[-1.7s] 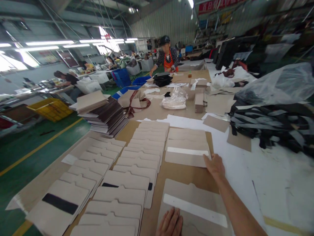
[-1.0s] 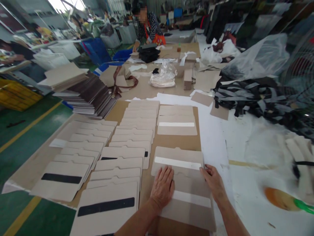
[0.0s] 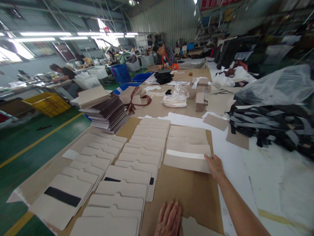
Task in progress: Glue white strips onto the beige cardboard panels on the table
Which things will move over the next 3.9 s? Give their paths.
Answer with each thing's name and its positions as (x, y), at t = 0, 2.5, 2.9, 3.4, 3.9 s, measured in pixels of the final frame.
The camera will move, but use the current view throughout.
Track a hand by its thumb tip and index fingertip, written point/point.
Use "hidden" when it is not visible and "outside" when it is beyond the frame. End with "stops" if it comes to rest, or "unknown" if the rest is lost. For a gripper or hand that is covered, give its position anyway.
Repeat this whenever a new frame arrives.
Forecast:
beige cardboard panel with white strip: (199, 229) hidden (186, 169) stops
beige cardboard panel with black strip: (104, 228) (104, 228) (104, 228) outside outside
left hand: (176, 222)/(180, 209) outside outside outside outside

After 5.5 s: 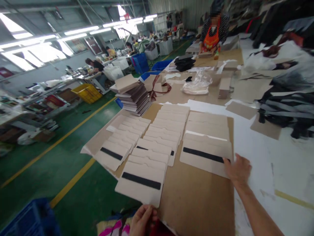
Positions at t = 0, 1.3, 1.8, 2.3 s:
beige cardboard panel with black strip: (205, 155) (199, 150) stops
beige cardboard panel with black strip: (141, 181) (159, 174) (205, 164) (203, 165)
right hand: (226, 159)/(234, 156) (176, 177)/(177, 172) (226, 169)/(227, 167) (217, 171)/(224, 167)

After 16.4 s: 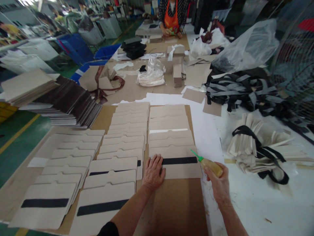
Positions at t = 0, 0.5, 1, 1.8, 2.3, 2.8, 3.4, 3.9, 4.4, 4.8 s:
glue bottle with green nozzle: (211, 167) (209, 166) (209, 165) (206, 166) (208, 165) (205, 163) (203, 164) (203, 164) (190, 164) (180, 164)
right hand: (206, 166)/(215, 164) (204, 167)/(213, 162) (202, 168)/(214, 161) (201, 166)/(210, 161) (203, 164)/(210, 159) (201, 164)/(206, 159) (199, 164)/(204, 159) (199, 165)/(204, 159) (187, 165)/(191, 159) (178, 164)/(181, 158)

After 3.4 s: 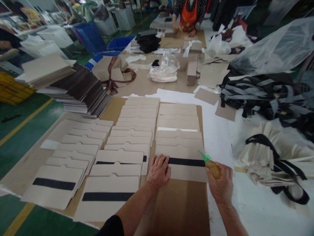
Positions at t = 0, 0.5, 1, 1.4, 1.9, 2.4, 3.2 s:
glue bottle with green nozzle: (213, 168) (213, 169) (199, 167) (189, 165) (178, 163) (170, 160) (214, 159)
right hand: (208, 168)/(214, 163) (209, 169)/(214, 164) (195, 167)/(200, 162) (186, 165)/(189, 160) (176, 164)/(179, 157) (167, 162)/(170, 155) (209, 157)/(217, 156)

